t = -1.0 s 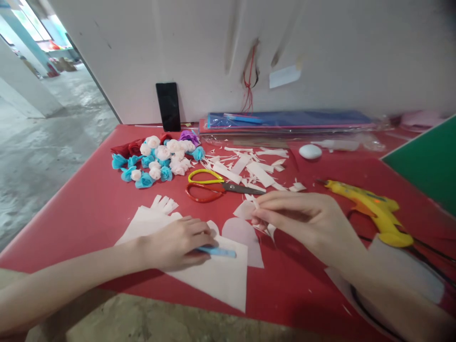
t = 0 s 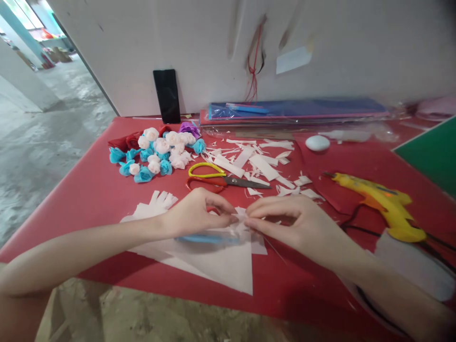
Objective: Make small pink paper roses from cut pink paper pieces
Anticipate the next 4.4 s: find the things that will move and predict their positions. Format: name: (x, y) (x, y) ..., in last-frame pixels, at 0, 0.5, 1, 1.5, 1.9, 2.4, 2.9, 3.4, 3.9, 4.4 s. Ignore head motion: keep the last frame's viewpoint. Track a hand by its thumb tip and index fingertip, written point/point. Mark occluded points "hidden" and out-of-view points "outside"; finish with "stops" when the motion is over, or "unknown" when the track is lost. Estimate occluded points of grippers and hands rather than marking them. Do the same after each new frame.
small pink paper petal: (239, 221) (235, 220) (235, 225) (241, 236) (242, 237) (238, 242) (237, 242) (239, 242) (238, 237) (251, 195)
rolled pink paper bud on wire: (242, 215) (239, 215) (241, 217) (239, 224) (238, 223) (231, 225) (231, 225) (233, 224) (235, 219) (279, 209)
left hand: (237, 220)/(237, 223) (239, 230)/(229, 224) (230, 229)/(218, 227) (209, 252)/(218, 252) (205, 252)/(217, 253) (206, 251)/(215, 252) (207, 251)/(217, 250) (206, 252)/(217, 251) (205, 250)/(216, 249) (257, 191)/(264, 200)
right hand: (245, 221)/(248, 235) (240, 222)/(243, 235) (244, 222)/(251, 238) (243, 228)/(249, 245) (243, 228)/(248, 245) (234, 231)/(238, 246) (234, 231)/(238, 247) (236, 230)/(241, 248) (238, 225)/(244, 246) (270, 217)/(266, 232)

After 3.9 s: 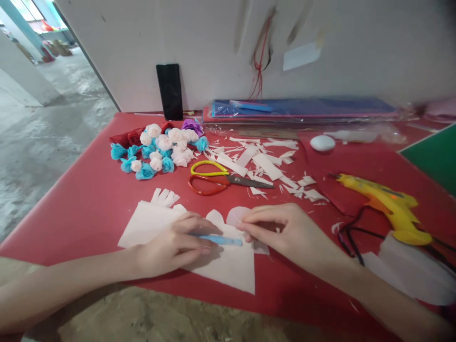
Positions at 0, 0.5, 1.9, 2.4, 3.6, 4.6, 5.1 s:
small pink paper petal: (242, 237) (258, 195) (267, 211) (270, 209) (272, 213) (268, 207) (268, 206)
rolled pink paper bud on wire: (238, 219) (287, 209) (274, 214) (278, 209) (277, 213) hidden hidden
left hand: (207, 249)/(218, 248) (264, 191)/(272, 200) (273, 213)/(272, 219) (275, 210)/(287, 208) (273, 213)/(280, 220) (270, 209)/(275, 215) (269, 209)/(276, 212)
right hand: (241, 224)/(247, 246) (277, 218)/(272, 233) (270, 221)/(266, 238) (283, 217)/(273, 235) (293, 214)/(272, 222) (286, 212)/(268, 220) (285, 210)/(271, 218)

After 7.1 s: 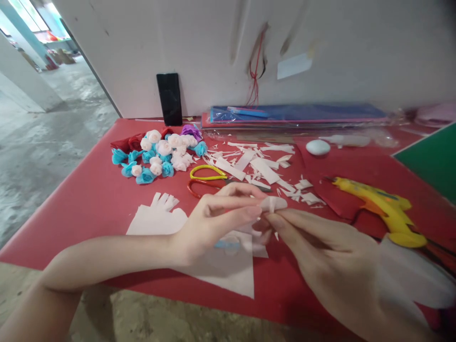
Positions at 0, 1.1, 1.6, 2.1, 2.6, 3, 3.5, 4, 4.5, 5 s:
small pink paper petal: (272, 203) (283, 211) (274, 217) (274, 222) (274, 223) (271, 220) (268, 216) (271, 219) stops
rolled pink paper bud on wire: (272, 205) (282, 210) (271, 220) (271, 224) hidden hidden hidden hidden hidden hidden
left hand: (258, 208)/(279, 217) (256, 221)/(288, 224) (265, 224)/(280, 216) (266, 226)/(280, 219) (268, 224)/(279, 231) (265, 224)/(273, 218) (262, 221)/(272, 217) (266, 222)/(275, 225) (264, 226)/(269, 222) (264, 225)/(271, 223)
right hand: (268, 216)/(263, 233) (271, 219)/(273, 219) (262, 226)/(262, 228) (263, 228)/(263, 231) (262, 231)/(260, 235) (261, 230)/(261, 227) (260, 227)/(260, 231) (264, 223)/(265, 228) (258, 230)/(259, 236) (256, 227)/(257, 230)

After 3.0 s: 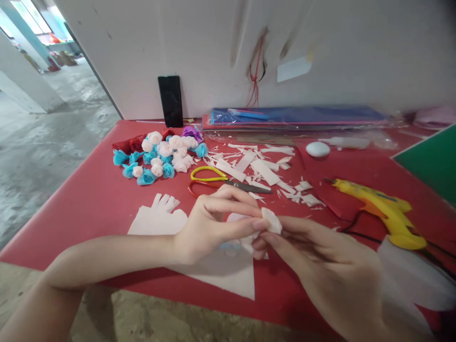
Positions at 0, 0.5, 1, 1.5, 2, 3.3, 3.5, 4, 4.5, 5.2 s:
small pink paper petal: (271, 221) (268, 217) (272, 220) (269, 219) (271, 220) (276, 231) (275, 232) (274, 235) (275, 235) (258, 261)
left hand: (265, 225)/(273, 220) (263, 222)/(272, 218) (267, 223)/(276, 226) (265, 227)/(269, 223) (265, 227)/(272, 224) (266, 227)/(267, 241) (260, 227)/(262, 242) (261, 227)/(257, 232) (263, 210)/(264, 232) (265, 255)/(235, 253)
right hand: (261, 231)/(262, 228) (261, 228)/(261, 233) (264, 225)/(265, 229) (258, 231)/(260, 237) (257, 228)/(257, 231) (270, 236)/(266, 249) (270, 238)/(269, 251) (261, 244)/(272, 265) (270, 244)/(266, 248) (257, 258)/(255, 277)

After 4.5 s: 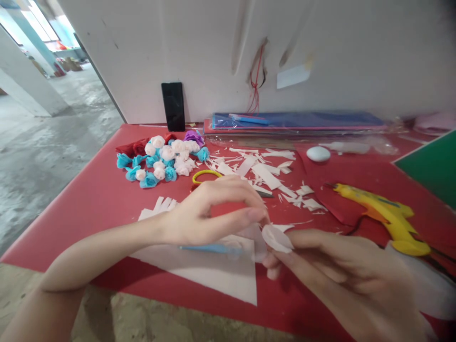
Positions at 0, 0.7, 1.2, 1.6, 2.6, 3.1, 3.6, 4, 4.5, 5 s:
small pink paper petal: (277, 238) (260, 264) (253, 267) (264, 260) (264, 243) (264, 246) (262, 251) (260, 250) (261, 254) (261, 249)
left hand: (264, 214)/(266, 236) (267, 258)/(238, 256) (263, 264)/(239, 267) (264, 246)/(256, 259) (263, 250)/(264, 249) (256, 250)/(257, 246) (256, 256)/(256, 252) (262, 256)/(257, 254) (264, 257)/(260, 258) (266, 253)/(257, 254)
right hand: (272, 248)/(268, 251) (259, 261)/(258, 281) (259, 266)/(257, 278) (261, 262)/(259, 277) (272, 248)/(262, 253) (280, 253)/(268, 262) (277, 257)/(270, 273) (278, 255)/(267, 266) (275, 255)/(266, 270) (287, 273)/(262, 256)

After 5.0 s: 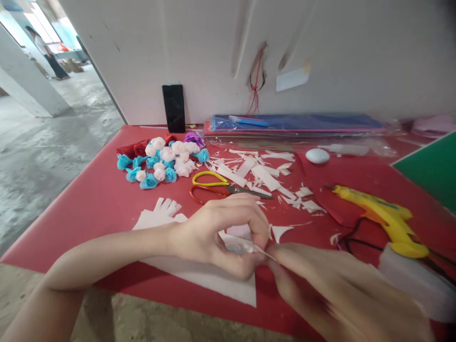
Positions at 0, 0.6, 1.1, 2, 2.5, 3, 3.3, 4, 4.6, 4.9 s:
small pink paper petal: (259, 250) (258, 246) (270, 239) (268, 237) (264, 231) (261, 218) (260, 206) (253, 211) stops
left hand: (264, 254)/(255, 255) (267, 252)/(254, 249) (276, 259)/(267, 248) (275, 254)/(266, 246) (274, 245)/(259, 239) (270, 225)/(256, 213) (223, 226)/(226, 230) (241, 251)/(239, 253) (243, 248)/(242, 247) (244, 253)/(239, 252)
right hand: (286, 274)/(261, 257) (286, 272)/(257, 256) (288, 252)/(266, 260) (285, 245)/(262, 255) (288, 245)/(258, 252) (287, 230)/(261, 235) (266, 216)/(259, 230) (257, 217)/(262, 240) (258, 215)/(264, 238) (260, 215)/(250, 228)

